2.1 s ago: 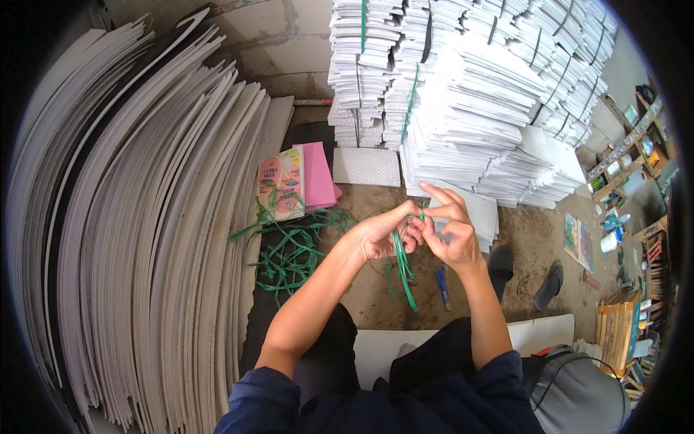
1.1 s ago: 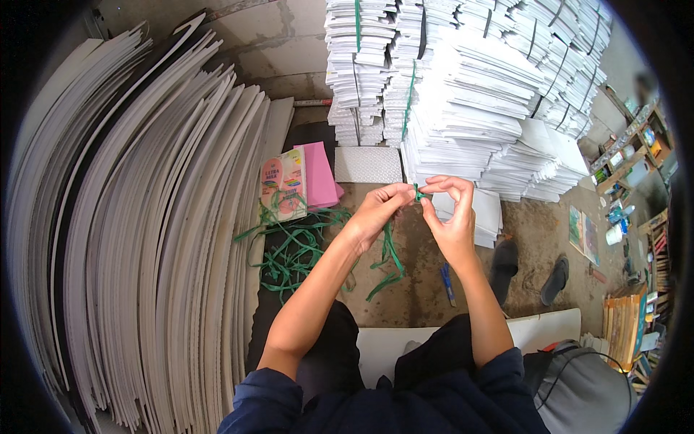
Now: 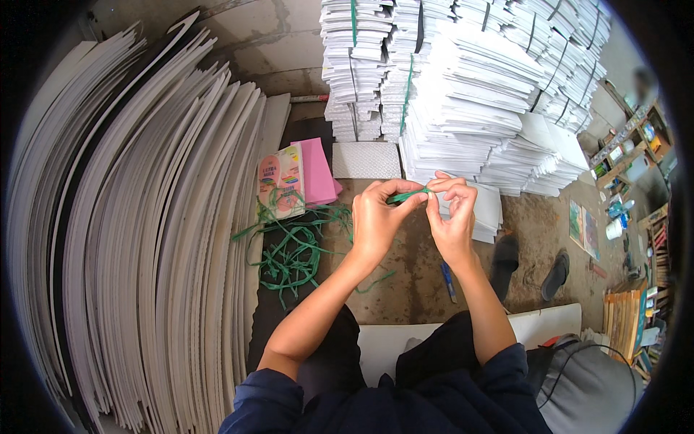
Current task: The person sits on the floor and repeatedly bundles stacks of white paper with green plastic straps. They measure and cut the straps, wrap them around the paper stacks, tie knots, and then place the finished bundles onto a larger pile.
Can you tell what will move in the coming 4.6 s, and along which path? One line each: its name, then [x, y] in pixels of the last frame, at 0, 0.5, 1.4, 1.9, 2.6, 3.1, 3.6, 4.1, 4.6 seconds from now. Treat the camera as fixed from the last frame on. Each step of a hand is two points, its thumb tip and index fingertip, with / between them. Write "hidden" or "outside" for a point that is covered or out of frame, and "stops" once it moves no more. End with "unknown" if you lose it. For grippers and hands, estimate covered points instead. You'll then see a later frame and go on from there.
green plastic strap: [410, 195] [424, 193] [419, 192] [429, 192] [425, 190] [431, 189] [428, 185] [435, 199] [429, 185]
left hand: [420, 195]/[414, 189] [420, 199]/[419, 198] [421, 195]/[417, 186] [428, 195]/[424, 189] [425, 194]/[422, 184] [430, 191]/[431, 191] [425, 192]/[424, 189] [443, 203]/[443, 198] [424, 190]/[423, 186]
right hand: [431, 192]/[446, 193] [432, 195]/[442, 203] [436, 189]/[452, 186] [435, 193]/[458, 185] stops

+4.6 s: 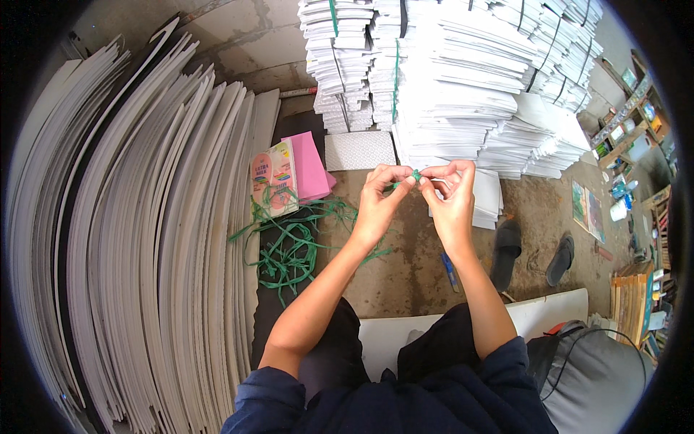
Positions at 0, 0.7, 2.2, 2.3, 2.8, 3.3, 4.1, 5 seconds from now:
green plastic strap: [415, 176] [413, 173] [413, 216] [417, 215] [410, 214] [421, 185] [422, 184] [429, 184]
left hand: [410, 182]/[409, 177] [409, 179]/[410, 174] [420, 193]/[416, 183] [421, 193]/[417, 184] [413, 193]/[408, 184] [414, 187]/[408, 179] [422, 190]/[418, 183] [420, 187]/[415, 191]
right hand: [424, 179]/[446, 170] [425, 180]/[444, 178] [430, 180]/[454, 180] [432, 180]/[455, 180] [432, 180]/[456, 174] [431, 181]/[453, 172] [445, 175]/[475, 172] [449, 177]/[479, 174]

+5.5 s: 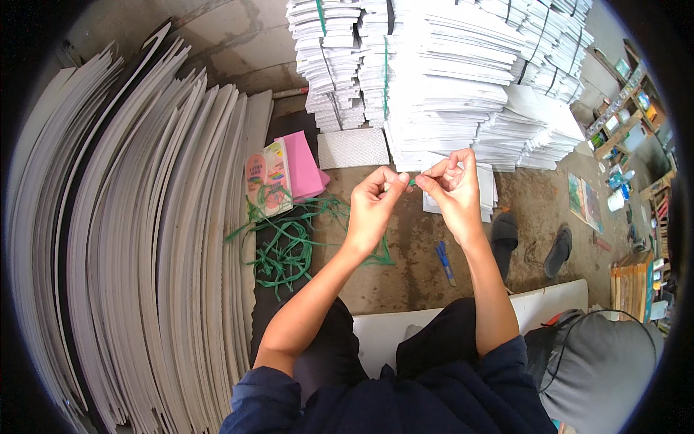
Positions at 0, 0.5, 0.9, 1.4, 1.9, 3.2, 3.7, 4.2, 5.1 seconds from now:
green plastic strap: [411, 182] [404, 182] [412, 174] [392, 193] [415, 176] [397, 193] [396, 175] [405, 242] [387, 206]
left hand: [404, 177]/[404, 191] [387, 170]/[394, 189] [391, 173]/[391, 189] [406, 181]/[398, 202] [404, 179]/[407, 194] [378, 180]/[359, 197] [310, 160]/[301, 181] [285, 206]/[284, 211] [234, 198]/[230, 201]
right hand: [420, 178]/[448, 166] [423, 178]/[451, 169] [428, 179]/[447, 170] [422, 182]/[444, 175] [439, 166]/[459, 165] [422, 189]/[447, 176] [486, 196]/[499, 194] [509, 231]/[519, 226] [559, 214]/[564, 210]

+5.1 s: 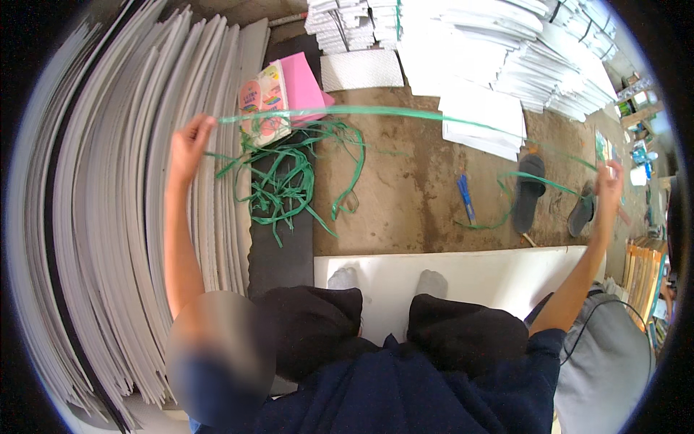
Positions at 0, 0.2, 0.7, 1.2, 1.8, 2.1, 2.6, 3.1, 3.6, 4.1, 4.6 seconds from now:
green plastic strap: [401, 112] [402, 47] [413, 172] [465, 199] [465, 199] [465, 199] [465, 199] [422, 202] [422, 161] [441, 165] [441, 165]
blue utility knife: [465, 197] [465, 197] [465, 197] [465, 193] [465, 223] [486, 239] [486, 249] [479, 215] stops
left hand: [209, 124]/[206, 130] [165, 89]/[167, 107] [291, 162]/[281, 173] [404, 180]/[406, 167] [445, 222]/[454, 214] [436, 197]/[443, 192] [394, 191]/[399, 180] [376, 193]/[384, 178] [357, 175]/[357, 162] [443, 111]/[427, 98] [443, 113]/[427, 111]
right hand: [597, 163]/[602, 161] [615, 146]/[622, 148] [525, 188]/[529, 191] [468, 215]/[477, 204] [477, 239]/[482, 222] [492, 258]/[499, 246] [495, 258]/[501, 242] [453, 215]/[455, 204] [472, 190]/[474, 181] [516, 135]/[527, 135] [511, 148]/[524, 150]

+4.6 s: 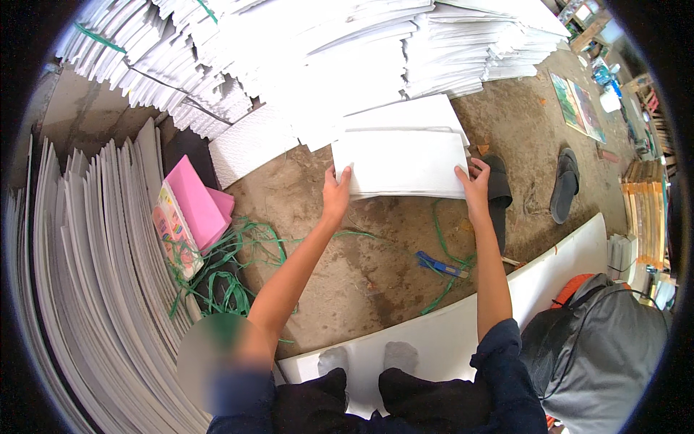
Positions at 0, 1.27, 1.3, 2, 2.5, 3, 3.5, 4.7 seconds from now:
batch of white paper sheets: [400, 164] [300, 286] [306, 285] [312, 260] [312, 260] [312, 260] [312, 260] hidden
batch of white paper sheets: [407, 114] [407, 114] [407, 114] [410, 131] [423, 135] [431, 131] [361, 221] [350, 269]
left hand: [352, 167]/[337, 165] [307, 253]/[293, 236] [311, 254]/[296, 236] [366, 168]/[351, 159] [397, 170]/[376, 164] [399, 173]/[391, 165] [336, 256]/[319, 230] [348, 208]/[328, 186]
right hand: [457, 168]/[476, 159] [363, 286]/[365, 250] [363, 280]/[368, 245] [423, 180]/[434, 168] [420, 166]/[439, 167] [429, 164]/[451, 162] [382, 280]/[403, 242] [414, 191]/[430, 184]

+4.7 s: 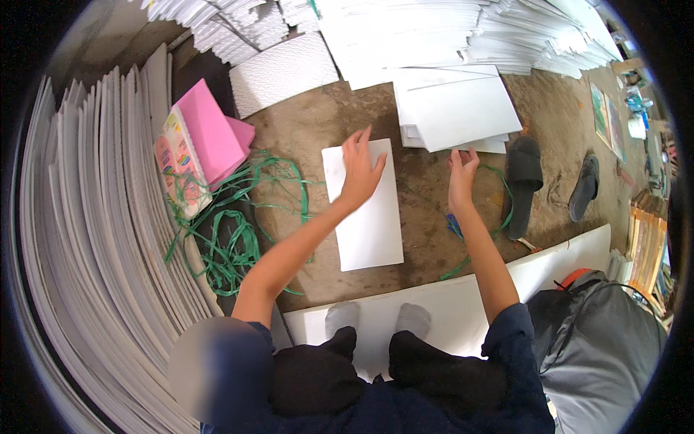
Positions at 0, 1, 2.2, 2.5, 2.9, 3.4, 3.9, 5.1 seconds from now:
batch of white paper sheets: [461, 110] [388, 159] [354, 220] [354, 220] [354, 220] [354, 220] [354, 220] hidden
batch of white paper sheets: hidden [478, 102] [450, 95] [460, 97] [476, 97] [479, 138] [466, 156] [360, 221]
batch of white paper sheets: hidden hidden hidden hidden [416, 108] [416, 108] [416, 108] [447, 119]
left hand: [383, 156]/[365, 129] [361, 176]/[341, 141] [407, 121]/[387, 108] [419, 111]/[395, 111] [455, 112]/[412, 111] [433, 156]/[408, 126] [437, 170]/[423, 130] [407, 130]/[384, 104]
right hand: [452, 152]/[466, 148] [407, 212]/[424, 182] [464, 167]/[463, 160] [470, 176]/[464, 171] [480, 152]/[474, 150] [481, 180]/[496, 166] [472, 184]/[498, 161] [454, 148]/[451, 146]

